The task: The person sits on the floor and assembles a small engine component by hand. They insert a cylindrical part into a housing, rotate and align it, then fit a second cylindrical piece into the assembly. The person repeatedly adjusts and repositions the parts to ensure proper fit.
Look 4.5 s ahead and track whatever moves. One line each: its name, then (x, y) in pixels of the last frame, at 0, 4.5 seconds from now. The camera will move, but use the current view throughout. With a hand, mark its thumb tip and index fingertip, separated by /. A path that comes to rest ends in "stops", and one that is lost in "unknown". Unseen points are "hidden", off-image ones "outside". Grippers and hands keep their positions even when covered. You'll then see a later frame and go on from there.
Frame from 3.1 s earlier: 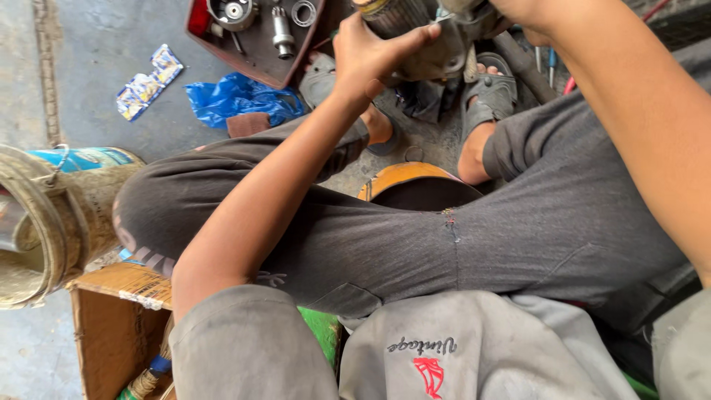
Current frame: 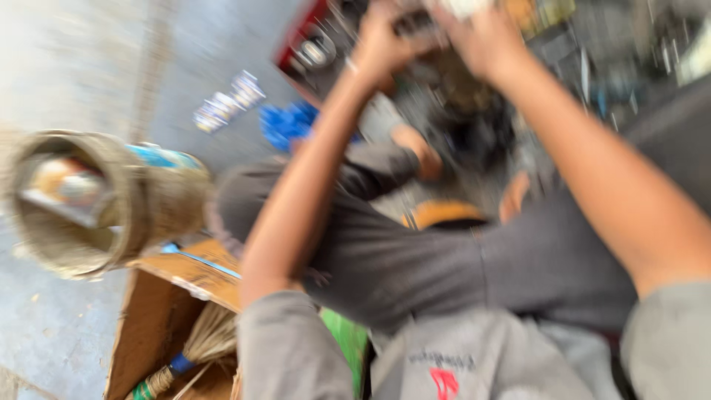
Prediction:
metal starter motor assembly: (442, 53) (464, 68)
left hand: (446, 38)/(435, 4) (434, 43)/(430, 75)
right hand: (419, 8)/(433, 14) (469, 99)/(446, 43)

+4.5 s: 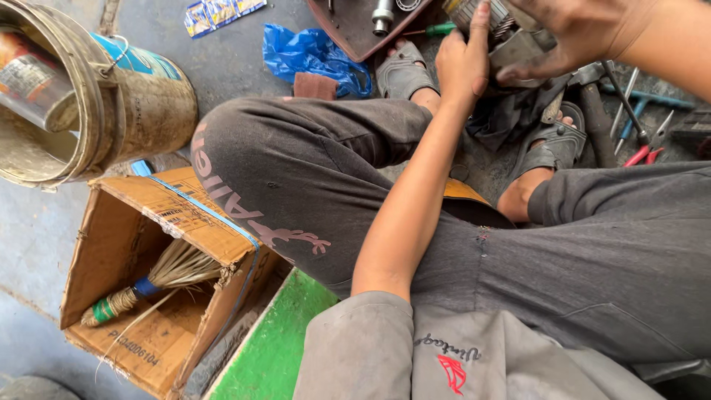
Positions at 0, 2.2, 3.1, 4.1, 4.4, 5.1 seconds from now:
metal starter motor assembly: (509, 39) hidden outside (503, 28) (495, 21) (508, 12)

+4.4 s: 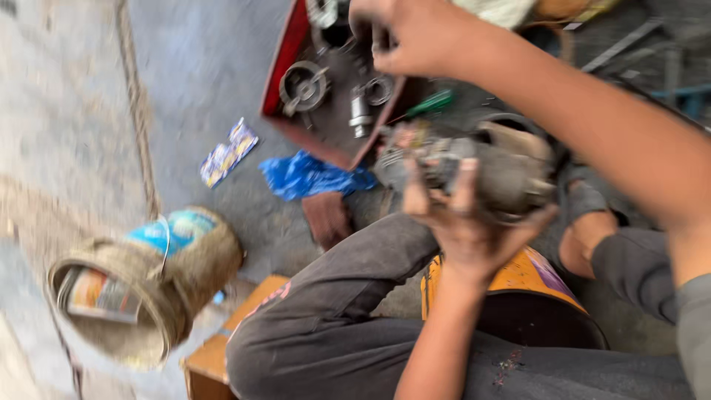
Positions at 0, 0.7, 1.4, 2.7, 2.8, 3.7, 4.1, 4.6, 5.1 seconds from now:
metal starter motor assembly: (478, 169) (488, 163) (490, 158) (491, 123) (489, 126) (493, 139) (486, 134) (507, 136) (512, 143)
small steel bolt: hidden hidden (525, 125) (533, 99) (533, 103) (525, 108) hidden hidden hidden
left hand: (555, 205)/(471, 167) (541, 163)/(451, 142) (545, 159)/(454, 133) (553, 146)/(468, 121) (557, 147)/(470, 123) (516, 145)/(454, 116) (450, 142)/(463, 94) (452, 130)/(462, 117) (517, 179)/(490, 106)
right hand: (386, 58)/(376, 33) (526, 105)/(513, 96) (529, 111)/(529, 108) (541, 94)/(532, 90) (547, 102)/(537, 92) (535, 100)/(527, 96) (537, 105)/(525, 102) (563, 89)/(547, 87) (559, 87)/(552, 71)

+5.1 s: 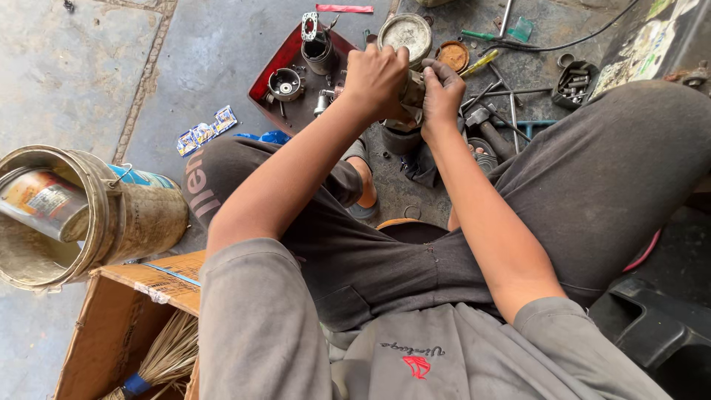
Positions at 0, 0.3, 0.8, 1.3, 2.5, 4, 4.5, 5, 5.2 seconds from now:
metal starter motor assembly: (404, 98) (396, 92) (386, 96) (391, 101) (389, 105) hidden (393, 108) stops
left hand: (409, 125)/(390, 65) (421, 107)/(392, 52) (403, 83)/(356, 55) (392, 117)/(381, 63) (374, 122)/(408, 84) unknown
right hand: (426, 61)/(423, 54) (428, 70)/(439, 46) (398, 74)/(397, 58) (400, 65)/(405, 62) (424, 52)/(425, 54) unknown

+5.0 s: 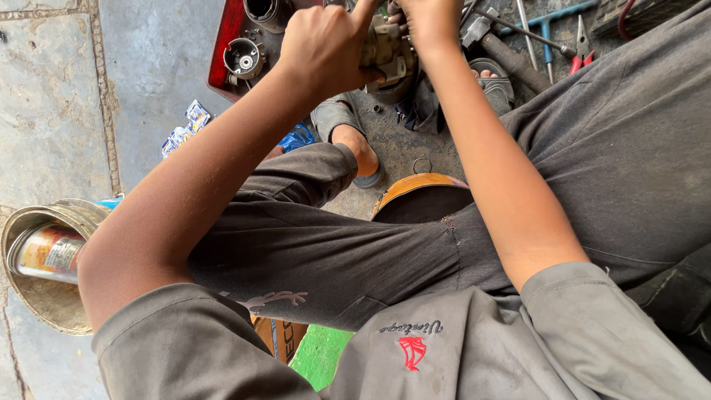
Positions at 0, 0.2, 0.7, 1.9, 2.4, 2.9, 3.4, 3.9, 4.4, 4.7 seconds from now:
right hand: outside (382, 1)/(388, 3) (387, 4)/(386, 4) (398, 8)/outside (399, 4)/outside outside/(389, 6) (391, 5)/(387, 7) outside/(390, 10) (393, 5)/(389, 8) outside/(389, 12)

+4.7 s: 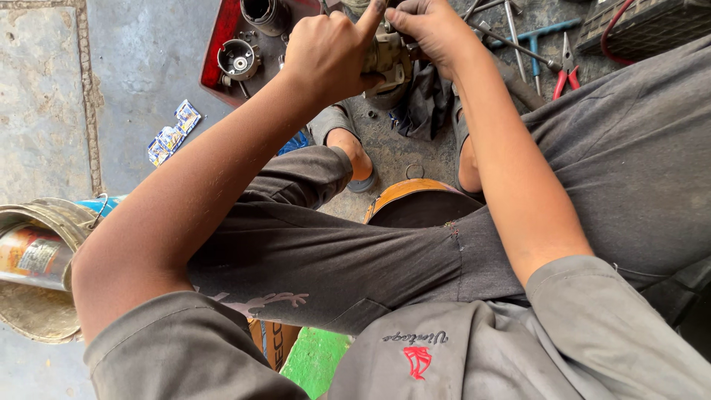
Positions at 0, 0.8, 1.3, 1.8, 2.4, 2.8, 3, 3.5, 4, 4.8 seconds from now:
left hand: (377, 82)/outside (373, 88)/outside (375, 90)/outside (373, 91)/outside (379, 97)/(375, 5) (376, 92)/(373, 1) (373, 90)/outside (372, 89)/outside (376, 93)/outside (383, 79)/outside
right hand: (386, 12)/(391, 25) (379, 11)/(390, 15) (377, 13)/(391, 10) (380, 9)/(390, 18) (378, 17)/(391, 25) (385, 19)/(394, 33) (378, 15)/(391, 32) (386, 23)/(389, 30) (382, 18)/(384, 32) (395, 19)/(397, 30)

